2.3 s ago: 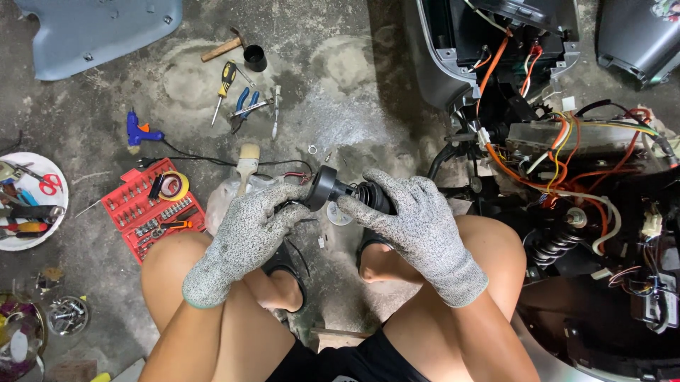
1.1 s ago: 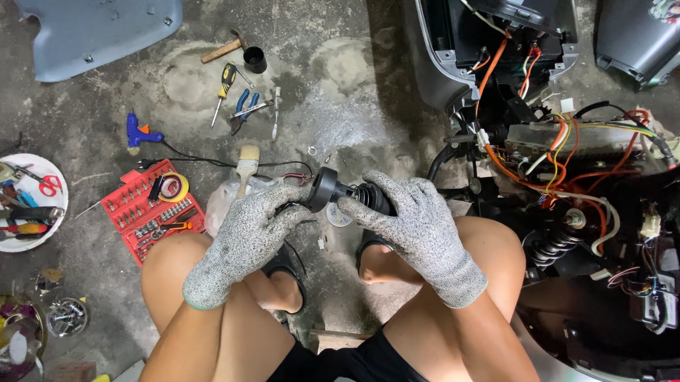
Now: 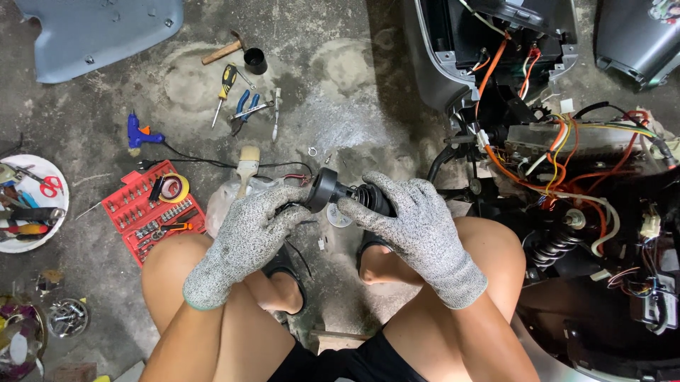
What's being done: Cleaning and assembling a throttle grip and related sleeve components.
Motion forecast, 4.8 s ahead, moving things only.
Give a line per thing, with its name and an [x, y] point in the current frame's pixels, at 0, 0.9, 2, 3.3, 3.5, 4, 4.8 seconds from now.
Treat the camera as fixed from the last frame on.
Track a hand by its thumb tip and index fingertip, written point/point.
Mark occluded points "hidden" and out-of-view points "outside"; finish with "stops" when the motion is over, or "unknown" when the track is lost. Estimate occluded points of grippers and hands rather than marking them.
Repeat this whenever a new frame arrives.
black round collar with sleeve tube: [324, 190] [306, 202] [307, 243] [276, 231] [278, 230] [286, 233] [284, 233]
black throttle grip with spring: [380, 202] [381, 223] [374, 256] [353, 246] [353, 246] [348, 245] [342, 247]
left hand: [302, 216]/[303, 193] [288, 220]/[292, 195] [286, 228]/[302, 206] [271, 205]/[286, 190] [269, 205]/[287, 191] [272, 214]/[294, 194] [279, 209]/[297, 194]
right hand: [386, 236]/[343, 204] [378, 248]/[367, 203] [368, 282]/[342, 220] [357, 278]/[329, 235] [357, 275]/[325, 238] [362, 271]/[319, 251] [327, 281]/[322, 211]

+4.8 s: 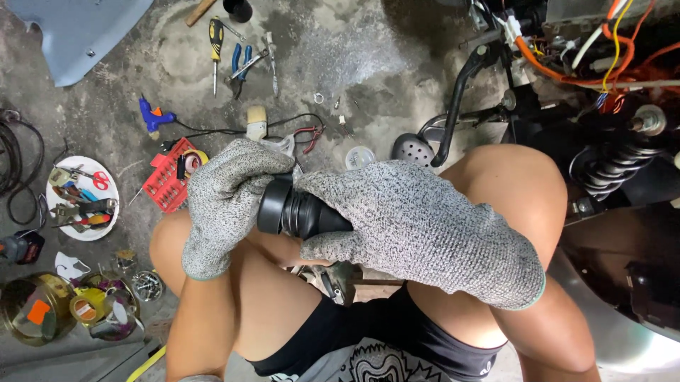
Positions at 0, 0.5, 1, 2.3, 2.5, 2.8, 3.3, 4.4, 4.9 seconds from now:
black round collar with sleeve tube: [275, 206] [280, 195] [304, 186] [313, 163] [313, 159] [314, 153] [307, 149] [292, 153] [290, 146]
black throttle grip with spring: [326, 218] [333, 205] [349, 191] [354, 168] [350, 165] [350, 160] [337, 158] [327, 157] [320, 153]
left hand: [267, 181]/[280, 162] [263, 178]/[279, 158] [279, 185]/[279, 160] [294, 193]/[285, 159] [296, 190]/[290, 159] [298, 189]/[290, 158] [294, 178]/[287, 157] [284, 178]/[282, 163] [274, 167]/[281, 158]
right hand: [306, 259]/[303, 179] [322, 247]/[314, 177] [337, 228]/[325, 153] [345, 207]/[328, 132] [347, 200]/[327, 129] [353, 191]/[329, 125] [352, 180]/[325, 114] [356, 176]/[320, 97] [352, 169]/[331, 108]

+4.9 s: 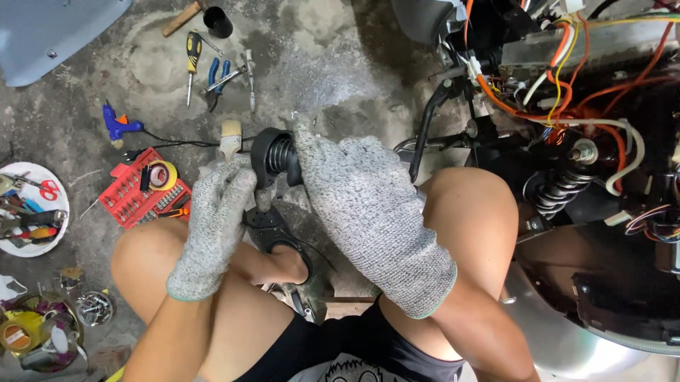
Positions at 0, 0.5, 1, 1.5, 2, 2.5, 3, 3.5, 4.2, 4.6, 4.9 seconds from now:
black round collar with sleeve tube: [267, 157] [287, 161] [310, 188] [313, 203] [305, 210] [293, 205] [276, 185] [269, 166] [269, 163] [277, 167] [276, 174]
black throttle grip with spring: [296, 164] [322, 169] [344, 201] [355, 254] [353, 254] [346, 246] [314, 196] [301, 169] [302, 164] [314, 168] [316, 176]
left hand: [250, 178]/[257, 169] [270, 184]/[268, 170] [287, 214]/[281, 192] [286, 224]/[289, 198] [270, 236]/[284, 207] [272, 227]/[273, 208] [262, 213]/[261, 188] [259, 194]/[262, 176] [263, 194]/[264, 181] [275, 198]/[273, 186] [275, 202]/[270, 179]
right hand: [326, 181]/[308, 124] [341, 190]/[327, 126] [334, 239]/[325, 184] [327, 239]/[322, 236] [327, 256]/[312, 249] [321, 228]/[319, 240] [306, 225]/[307, 178] [337, 195]/[322, 147] [342, 183]/[319, 129] [336, 194]/[325, 135] [352, 207]/[320, 143]

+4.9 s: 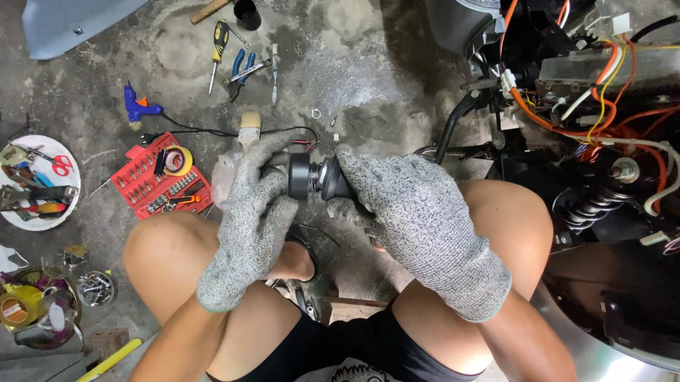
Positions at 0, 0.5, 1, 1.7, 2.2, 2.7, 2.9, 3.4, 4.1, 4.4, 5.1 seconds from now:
black round collar with sleeve tube: [299, 176] [294, 193] [293, 185] [285, 178] [289, 174] [320, 156] [321, 160] [315, 187] [325, 250] [331, 236] [329, 233]
black throttle grip with spring: [339, 181] [335, 198] [329, 191] [306, 178] [311, 174] [344, 166] [347, 168] [339, 184] [387, 225] [378, 227] [376, 228]
left hand: [294, 203]/[291, 181] [290, 221]/[273, 211] [284, 216]/[281, 153] [273, 187]/[280, 150] [281, 178]/[287, 153] [316, 166]/[315, 139] [321, 168]/[314, 134] [355, 208]/[329, 155] [348, 256]/[341, 211] [340, 253]/[345, 208] [346, 260]/[341, 203]
right hand: [370, 215]/[347, 150] [352, 221]/[332, 169] [349, 220]/[330, 168] [340, 210]/[322, 148] [350, 193]/[325, 141] [375, 184]/[352, 138] [368, 187]/[353, 146] [372, 207]/[351, 175] [395, 260]/[371, 224] [376, 257]/[373, 241] [384, 251]/[369, 218]

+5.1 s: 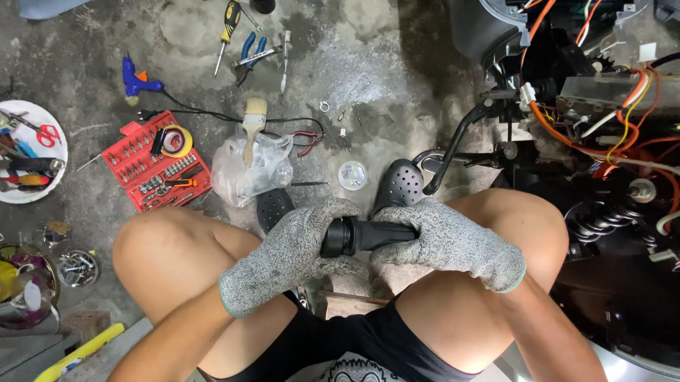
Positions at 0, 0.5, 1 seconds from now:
right hand: [390, 258]/[374, 224] [404, 251]/[381, 233] [401, 255]/[370, 221]

